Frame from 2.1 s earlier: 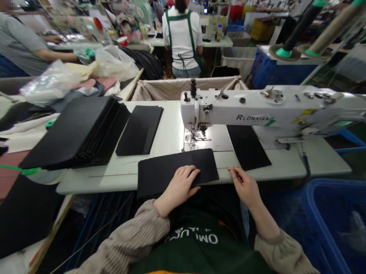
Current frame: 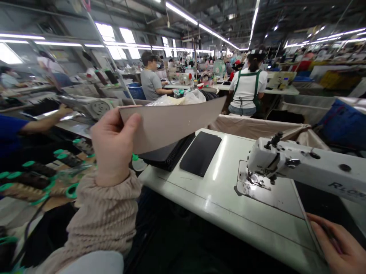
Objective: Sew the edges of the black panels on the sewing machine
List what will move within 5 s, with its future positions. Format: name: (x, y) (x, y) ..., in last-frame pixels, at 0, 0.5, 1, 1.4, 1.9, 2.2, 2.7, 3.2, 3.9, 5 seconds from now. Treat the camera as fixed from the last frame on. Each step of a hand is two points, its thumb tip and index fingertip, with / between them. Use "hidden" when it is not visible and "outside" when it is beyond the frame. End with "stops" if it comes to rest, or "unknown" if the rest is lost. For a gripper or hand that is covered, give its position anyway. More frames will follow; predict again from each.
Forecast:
black panel with beige backing: (169, 124) (157, 113) (170, 138) (167, 140) stops
black panel with beige backing: (326, 211) (326, 211) (293, 217) (257, 223) (231, 222) (230, 221) (233, 209) (233, 208) (232, 205) (233, 181)
small metal thread snips: hidden hidden hidden hidden (286, 185) (265, 198) (257, 195) stops
left hand: (144, 119)/(141, 111) (140, 90)/(138, 93) (170, 157)/(172, 150) (254, 231)/(266, 217) (228, 210)/(231, 204) (239, 202)/(241, 191) (246, 200)/(249, 186) (247, 200)/(250, 186) (247, 197)/(251, 185) (245, 193)/(252, 187)

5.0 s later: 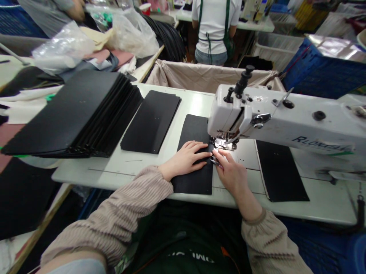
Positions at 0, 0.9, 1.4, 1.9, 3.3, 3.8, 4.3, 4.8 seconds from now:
black panel with beige backing: (193, 152) (196, 130) (197, 119) (198, 116) (169, 162) (196, 182) (210, 178) (213, 179)
small metal thread snips: (216, 162) (216, 163) (216, 164) (217, 163) (227, 165) (248, 197) (264, 218) (248, 220)
left hand: (206, 163)/(213, 155) (203, 157)/(211, 152) (203, 155)/(210, 148) (206, 153)/(210, 142) (195, 180)/(191, 163) (200, 205)/(209, 188) (246, 218)/(244, 214) (244, 216)/(244, 215)
right hand: (219, 164)/(214, 151) (218, 164)/(214, 151) (219, 164)/(215, 151) (220, 164)/(215, 152) (227, 167)/(221, 155) (246, 198)/(239, 184) (264, 216)/(254, 201) (247, 223)/(249, 228)

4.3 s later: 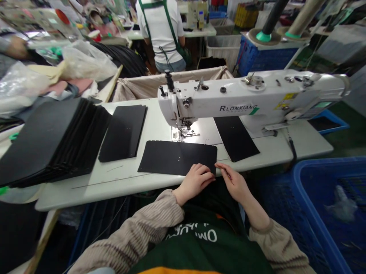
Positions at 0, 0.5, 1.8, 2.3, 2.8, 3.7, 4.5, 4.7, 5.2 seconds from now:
black panel with beige backing: (178, 158) (178, 158) (170, 178) (24, 111) (40, 138) (35, 140) stops
black panel with beige backing: (236, 136) (236, 136) (236, 136) (236, 136) (235, 138) (160, 190) (168, 170) stops
small metal thread snips: (225, 174) (217, 181) (217, 143) (202, 146) (236, 160) (180, 148) (185, 147) stops
left hand: (214, 179)/(214, 178) (210, 177)/(211, 177) (92, 165)/(106, 164) unknown
right hand: (224, 172)/(218, 166) (216, 182)/(220, 186) (206, 148)/(209, 146) (194, 150)/(194, 145) (237, 161)/(235, 154) (180, 149)/(174, 142) (188, 148)/(182, 140) stops

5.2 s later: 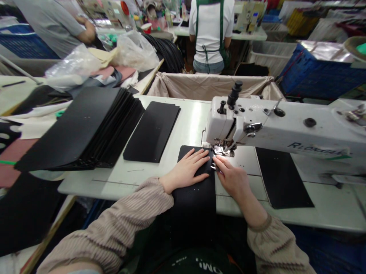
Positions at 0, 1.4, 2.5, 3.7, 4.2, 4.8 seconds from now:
black panel with beige backing: (194, 191) (190, 181) (194, 151) (196, 126) stops
left hand: (208, 176)/(212, 160) (205, 169)/(212, 164) (204, 167)/(212, 164) (204, 162)/(209, 152) (206, 159)/(210, 149) (206, 159)/(211, 149)

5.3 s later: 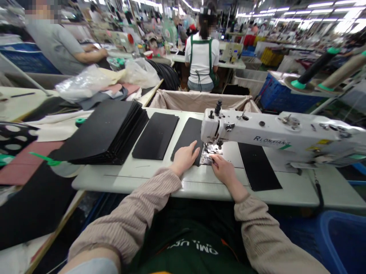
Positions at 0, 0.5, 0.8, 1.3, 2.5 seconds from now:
black panel with beige backing: (188, 141) (183, 186) (192, 176) (194, 176) (184, 188)
small metal thread snips: (213, 161) (229, 183) (244, 190) (233, 200) (241, 171)
left hand: (200, 153)/(197, 144) (177, 208)/(190, 187) (213, 197)/(217, 181) (226, 195)/(224, 196) (147, 170)/(146, 168)
right hand: (213, 163)/(209, 156) (227, 182)/(221, 173) (238, 186)/(233, 178) (235, 204)/(236, 206) (233, 172)/(231, 172)

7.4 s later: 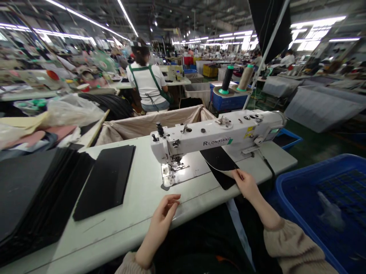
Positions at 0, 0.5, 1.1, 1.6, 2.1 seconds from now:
black panel with beige backing: (221, 163) (191, 215) (159, 231) (163, 214) (164, 212)
small metal thread snips: (240, 176) (181, 244) (166, 183) (181, 185) (179, 185)
left hand: (175, 204)/(178, 199) (189, 215)/(193, 197) (166, 209)/(166, 191) (172, 197)/(172, 181) (173, 194)/(172, 177)
right hand: (232, 175)/(231, 181) (173, 245)/(173, 244) (171, 183)/(164, 172) (183, 185)/(176, 176) (181, 186)/(174, 177)

